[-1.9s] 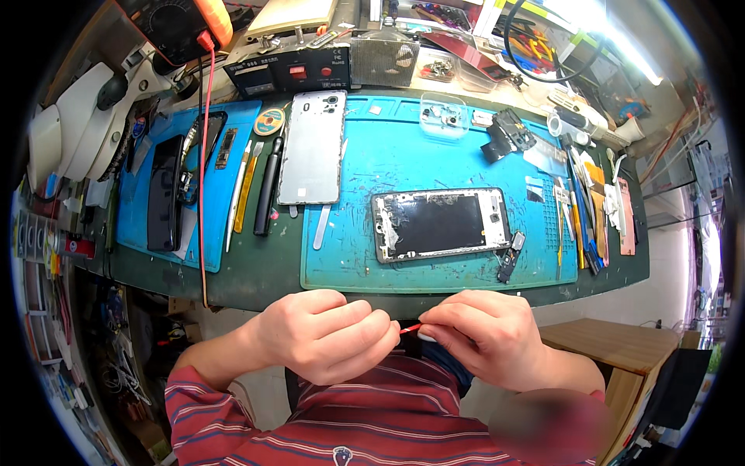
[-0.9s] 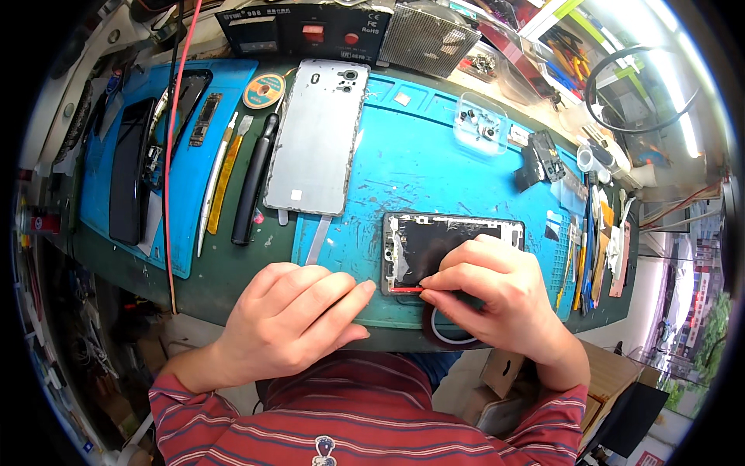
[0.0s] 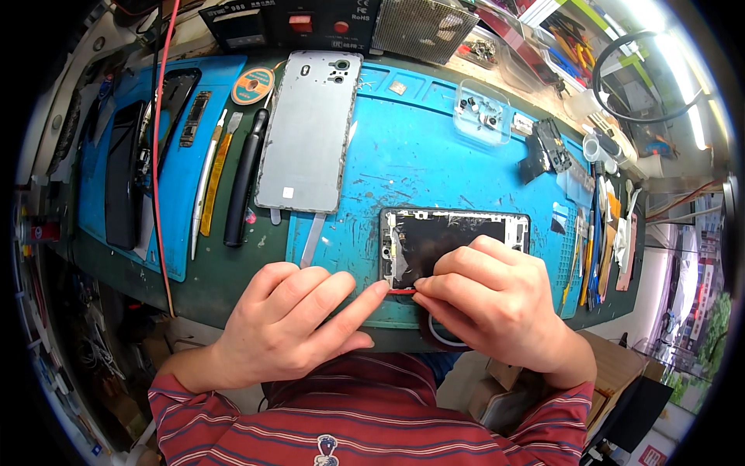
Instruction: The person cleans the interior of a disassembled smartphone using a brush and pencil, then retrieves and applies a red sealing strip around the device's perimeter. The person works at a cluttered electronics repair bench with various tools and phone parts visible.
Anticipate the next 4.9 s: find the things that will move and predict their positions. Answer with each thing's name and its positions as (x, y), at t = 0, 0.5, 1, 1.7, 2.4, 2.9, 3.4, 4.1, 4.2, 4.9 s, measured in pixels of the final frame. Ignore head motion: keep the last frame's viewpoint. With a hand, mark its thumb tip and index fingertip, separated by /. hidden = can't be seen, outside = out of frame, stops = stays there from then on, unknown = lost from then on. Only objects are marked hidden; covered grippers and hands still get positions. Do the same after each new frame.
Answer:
red adhesive tape roll: (449, 323) (449, 325) (460, 331) (468, 330) (476, 334) (512, 327) (523, 331) (522, 331) (521, 332) (539, 319)
left hand: (367, 341)/(372, 289) (369, 345)/(379, 293) (368, 341)/(375, 292) (362, 340)/(374, 295) (382, 357)/(384, 297) (390, 339)/(406, 289) (388, 337)/(399, 292) (390, 339)/(393, 292) (394, 340)/(394, 292) (451, 335)/(477, 286)
right hand: (428, 297)/(443, 297) (430, 299)/(433, 291) (442, 321)/(440, 294) (451, 332)/(443, 290) (449, 332)/(442, 289) (487, 325)/(485, 287) (497, 326)/(495, 287) (496, 327)/(494, 286) (496, 326)/(495, 286) (513, 315)/(518, 283)

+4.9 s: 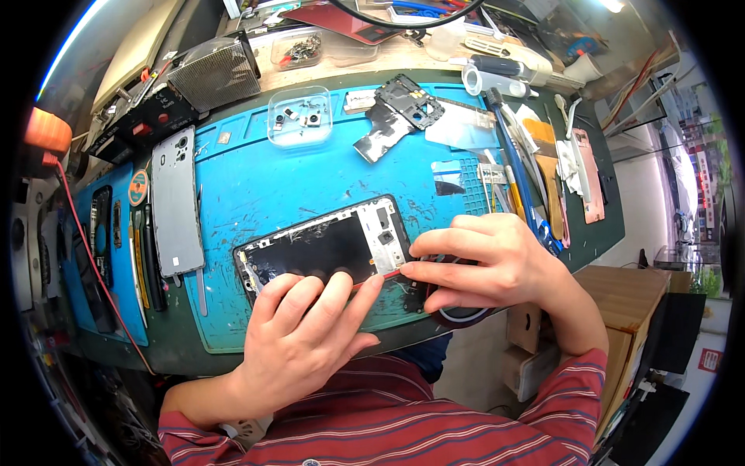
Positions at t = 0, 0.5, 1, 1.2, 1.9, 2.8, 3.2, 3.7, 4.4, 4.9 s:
red adhesive tape roll: (461, 301) (463, 301) (411, 273) (388, 260) (313, 217) (325, 224) (320, 233) (315, 236) (297, 218) (273, 176)
pink-handled thread snips: (562, 219) (562, 219) (562, 219) (562, 219) (562, 219) (496, 267) (413, 289) (410, 285) (435, 289) (458, 252)
left hand: (369, 340)/(371, 286) (361, 334)/(383, 281) (357, 322)/(367, 259) (341, 284)/(340, 255) (315, 262)/(297, 249) (322, 271)/(303, 257) (321, 278)/(297, 266) (318, 281)/(291, 268) (307, 273)/(281, 255) (283, 246)/(252, 214)
right hand: (429, 304)/(415, 269) (431, 305)/(418, 269) (457, 289)/(426, 261) (404, 315)/(392, 294) (520, 224)/(523, 207) (503, 282)/(513, 251) (409, 313)/(428, 277) (406, 309)/(424, 275) (423, 305)/(439, 273) (448, 272)/(468, 229)

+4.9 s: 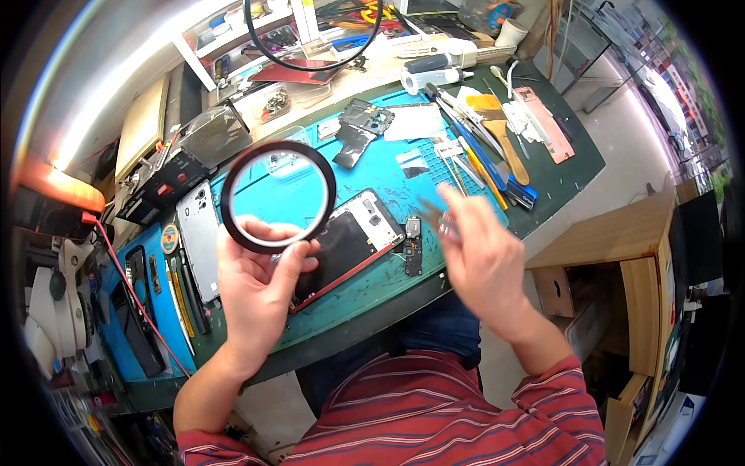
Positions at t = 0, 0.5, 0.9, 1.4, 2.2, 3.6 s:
red adhesive tape roll: (278, 197) (404, 343) (400, 339) (388, 322) (343, 295) (330, 262)
pink-handled thread snips: (440, 220) (444, 188) stops
left hand: (297, 247)/(269, 229) (365, 349)/(379, 310) (380, 352)/(374, 338) (369, 340)/(357, 321) (275, 304)/(268, 286) (323, 333)/(278, 269)
right hand: (439, 240)/(440, 197) (425, 342)/(408, 292) (419, 333)/(406, 294) (389, 319)/(380, 309) (320, 288)/(323, 278) (301, 255)/(309, 243)

